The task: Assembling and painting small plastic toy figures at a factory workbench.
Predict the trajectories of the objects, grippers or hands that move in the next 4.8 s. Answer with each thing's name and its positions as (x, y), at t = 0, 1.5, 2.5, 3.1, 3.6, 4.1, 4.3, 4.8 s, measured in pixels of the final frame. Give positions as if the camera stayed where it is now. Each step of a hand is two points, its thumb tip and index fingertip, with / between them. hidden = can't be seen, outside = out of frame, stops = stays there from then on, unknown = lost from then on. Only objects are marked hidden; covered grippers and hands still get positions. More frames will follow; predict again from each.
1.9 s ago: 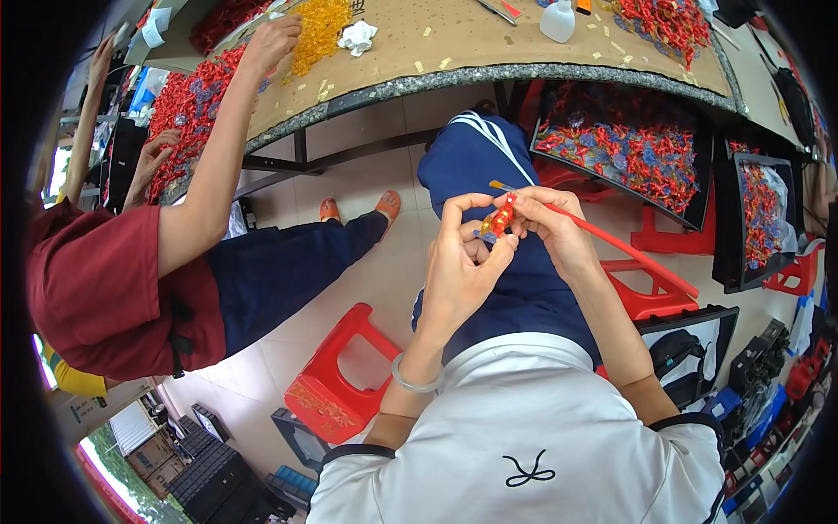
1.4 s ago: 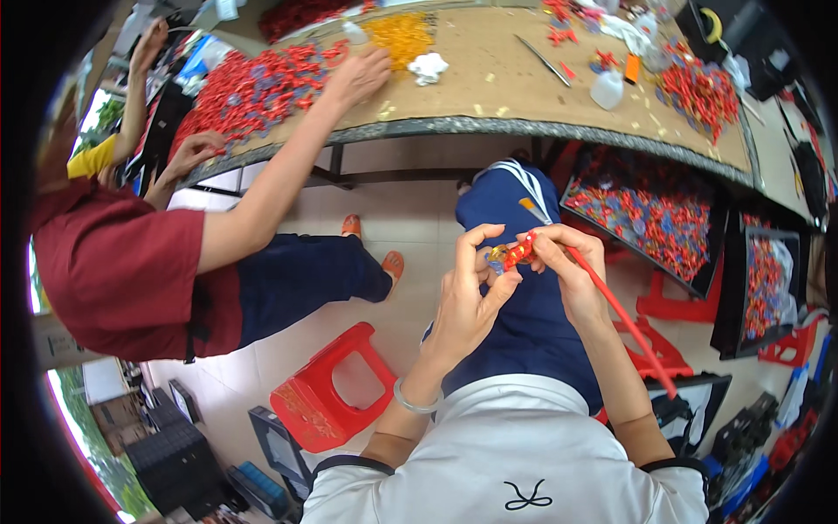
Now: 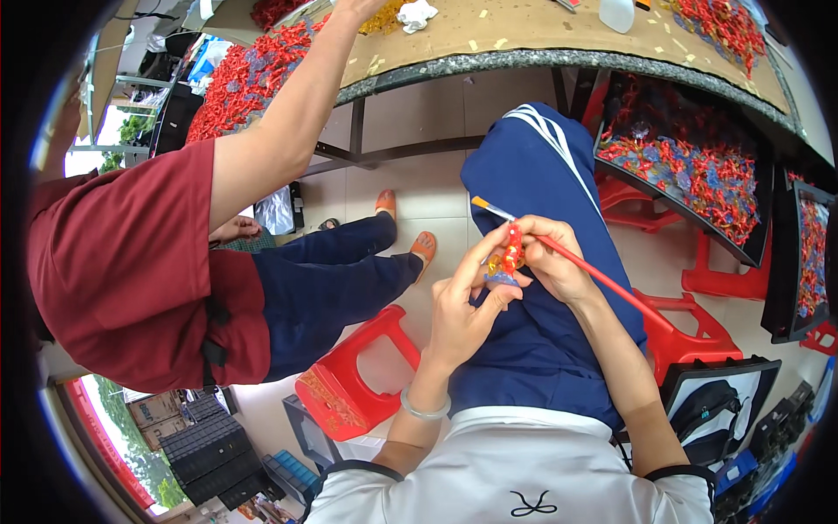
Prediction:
red-handled paintbrush: (576, 261) (388, 381) (406, 349) (407, 352) (384, 385) (373, 404) (373, 400) (354, 412)
red toy figure with blue base: (507, 255) (286, 329) (316, 311) (314, 313) (304, 349) (298, 365) (295, 362) (289, 380)
left hand: (522, 287)/(499, 228) (295, 338)/(271, 349) (320, 320)/(301, 328) (321, 322)/(296, 331) (310, 348)/(291, 363) (306, 364)/(285, 382) (301, 363)/(281, 382) (297, 372)/(278, 392)
right hand: (524, 249)/(503, 238) (306, 332)/(294, 311) (332, 311)/(327, 299) (330, 317)/(326, 298) (317, 351)/(310, 335) (310, 370)/(303, 354) (310, 365)/(302, 350) (303, 388)/(297, 376)

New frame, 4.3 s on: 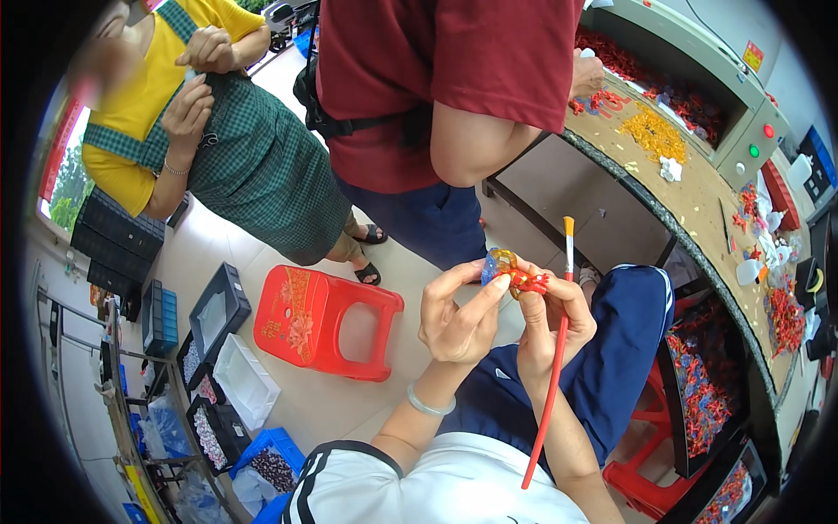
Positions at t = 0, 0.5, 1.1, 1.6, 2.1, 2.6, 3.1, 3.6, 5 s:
red-handled paintbrush: (559, 354) (551, 351) (554, 362) (565, 363) (562, 366) (562, 368) (561, 368) (563, 370) (686, 385)
red toy figure with blue base: (513, 275) (500, 282) (505, 288) (523, 278) (516, 283) (514, 287) (514, 289) (515, 288) (660, 318)
left hand: (502, 279)/(503, 277) (495, 282)/(484, 280) (498, 286)/(490, 283) (514, 289)/(512, 282) (509, 289)/(506, 287) (505, 292)/(503, 293) (504, 294)/(502, 293) (505, 294)/(503, 294) (661, 325)/(666, 298)
right hand: (522, 289)/(529, 274) (511, 299)/(520, 286) (514, 302)/(524, 290) (530, 295)/(538, 279) (524, 298)/(534, 282) (522, 302)/(533, 286) (522, 304)/(533, 289) (526, 306)/(533, 290) (675, 321)/(681, 310)

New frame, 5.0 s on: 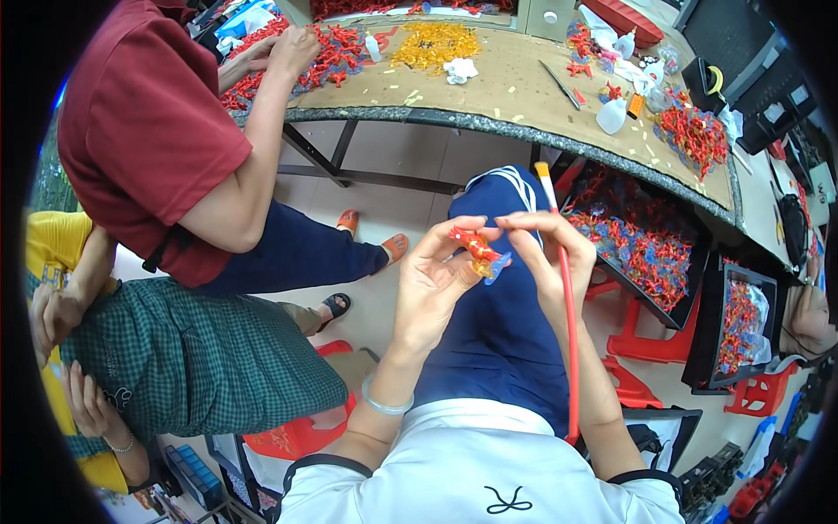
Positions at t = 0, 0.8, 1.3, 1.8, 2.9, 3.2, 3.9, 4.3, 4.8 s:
red-handled paintbrush: (570, 301) (631, 269) (636, 274) (636, 277) (622, 270) (615, 289) (624, 332) (705, 341) (667, 326)
red toy figure with blue base: (481, 253) (569, 217) (580, 221) (579, 229) (564, 218) (563, 216) (611, 254) hidden hidden
left hand: (483, 262)/(481, 223) (573, 205)/(569, 200) (591, 214)/(578, 212) (588, 222)/(580, 217) (561, 206)/(561, 193) (561, 210)/(567, 198) (556, 237)/(560, 229) (536, 235)/(541, 230) (520, 234)/(530, 225)
right hand: (510, 240)/(511, 223) (581, 228)/(578, 216) (594, 237)/(595, 217) (596, 244)/(597, 222) (573, 230)/(571, 218) (574, 236)/(575, 224) (619, 271)/(620, 266) (728, 322)/(726, 323) (694, 286)/(696, 281)

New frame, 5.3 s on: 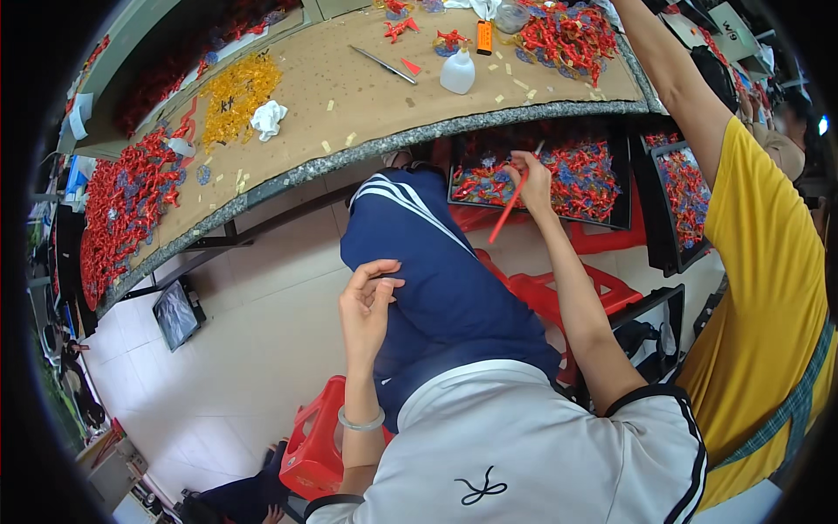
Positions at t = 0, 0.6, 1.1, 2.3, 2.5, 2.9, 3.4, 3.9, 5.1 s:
red-handled paintbrush: (516, 194) (553, 227) (517, 267) (522, 275) (539, 276) (541, 276) (577, 253) (581, 236) (634, 272)
red toy figure with blue base: (511, 174) (495, 188) (442, 242) (438, 250) (461, 245) (461, 245) (445, 240) (443, 263) (593, 208)
left hand: (389, 276)/(393, 264) (415, 266)/(410, 241) (421, 267)/(419, 231) (424, 237)/(430, 232) (449, 231)/(447, 226) (450, 231)/(453, 228) (434, 233)/(434, 219) (432, 249)/(440, 236) (594, 191)/(594, 184)
right hand: (509, 166)/(515, 154) (508, 197)/(505, 175) (465, 260)/(461, 218) (457, 256)/(484, 240) (475, 246)/(509, 242) (475, 245)/(511, 245) (542, 202)/(519, 173) (521, 269)/(486, 260) (588, 237)/(628, 237)

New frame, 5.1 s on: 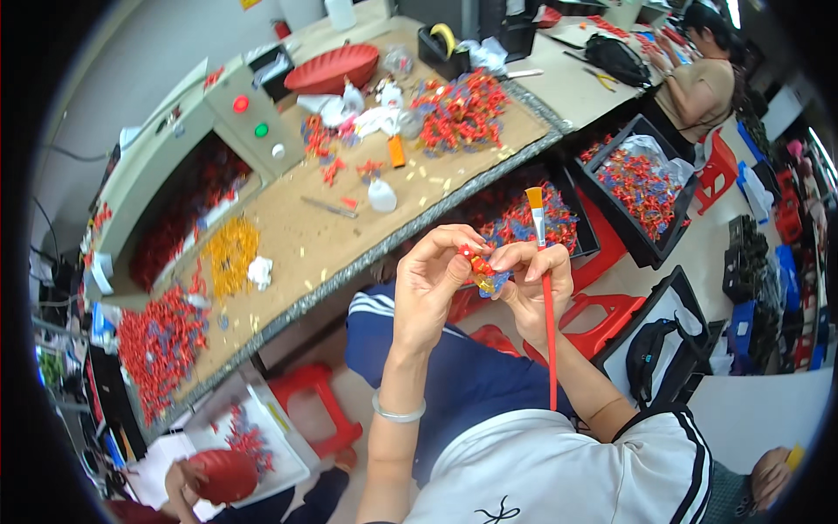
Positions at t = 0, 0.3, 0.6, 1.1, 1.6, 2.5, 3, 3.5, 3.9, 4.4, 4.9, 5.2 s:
red-handled paintbrush: (547, 299) (579, 300) (607, 310) (654, 332) (659, 338) (668, 331) (654, 317) (536, 326) (559, 313) (530, 283) (515, 249) (516, 250)
red toy figure with blue base: (482, 269) (519, 245) (568, 239) (640, 251) (646, 259) (644, 258) (624, 241) (410, 342) hidden hidden hidden hidden
left hand: (470, 258)/(473, 251) (510, 230)/(517, 220) (563, 223)/(570, 209) (639, 230)/(645, 218) (649, 240)/(654, 229) (641, 233)/(648, 221) (621, 220)/(628, 215) (394, 335)/(408, 323) (172, 196)/(181, 201) (402, 348)/(411, 341) (427, 352)/(436, 344) (433, 344)/(441, 339)
right hand: (492, 290)/(529, 275) (527, 269)/(563, 267) (573, 262)/(599, 278) (622, 274)/(662, 308) (632, 277)/(668, 308) (626, 288)/(665, 306) (618, 268)/(654, 278) (492, 301)/(501, 292) (516, 274)/(526, 271) (514, 250)/(521, 244) (507, 235)/(511, 221) (507, 229)/(511, 222)

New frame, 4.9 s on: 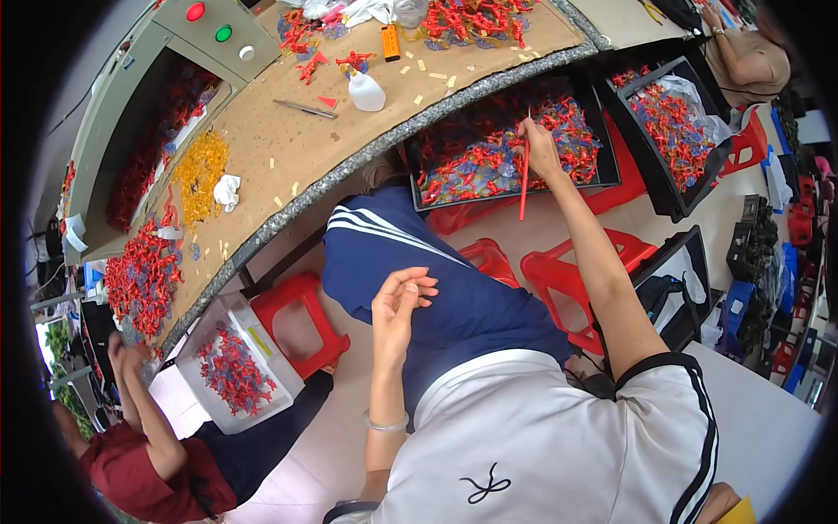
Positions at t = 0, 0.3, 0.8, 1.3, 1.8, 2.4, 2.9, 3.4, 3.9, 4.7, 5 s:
red-handled paintbrush: (526, 164) (527, 166) (562, 242) (533, 258) (585, 230) (544, 336) (529, 361) (568, 250) (505, 212) (559, 245) (529, 137)
red toy figure with blue base: hidden hidden (496, 254) (471, 272) (459, 263) (424, 264) (413, 277) (414, 289) hidden hidden hidden
left hand: (414, 280)/(426, 271) (421, 273)/(432, 265) (445, 254)/(486, 235) (453, 278)/(463, 242) (442, 274)/(453, 245) (412, 277)/(407, 255) (403, 292)/(393, 270) (408, 303)/(391, 281) (393, 297)/(389, 281) (398, 286)/(395, 271) (415, 280)/(415, 264)
right hand: (518, 147)/(525, 132) (520, 141)/(525, 133) (509, 241)/(543, 231) (478, 258)/(502, 250) (549, 248)/(505, 238) (499, 356)/(498, 355) (499, 361)/(495, 364) (528, 272)/(490, 260) (452, 245)/(441, 256) (535, 222)/(525, 224) (555, 151)/(551, 145)

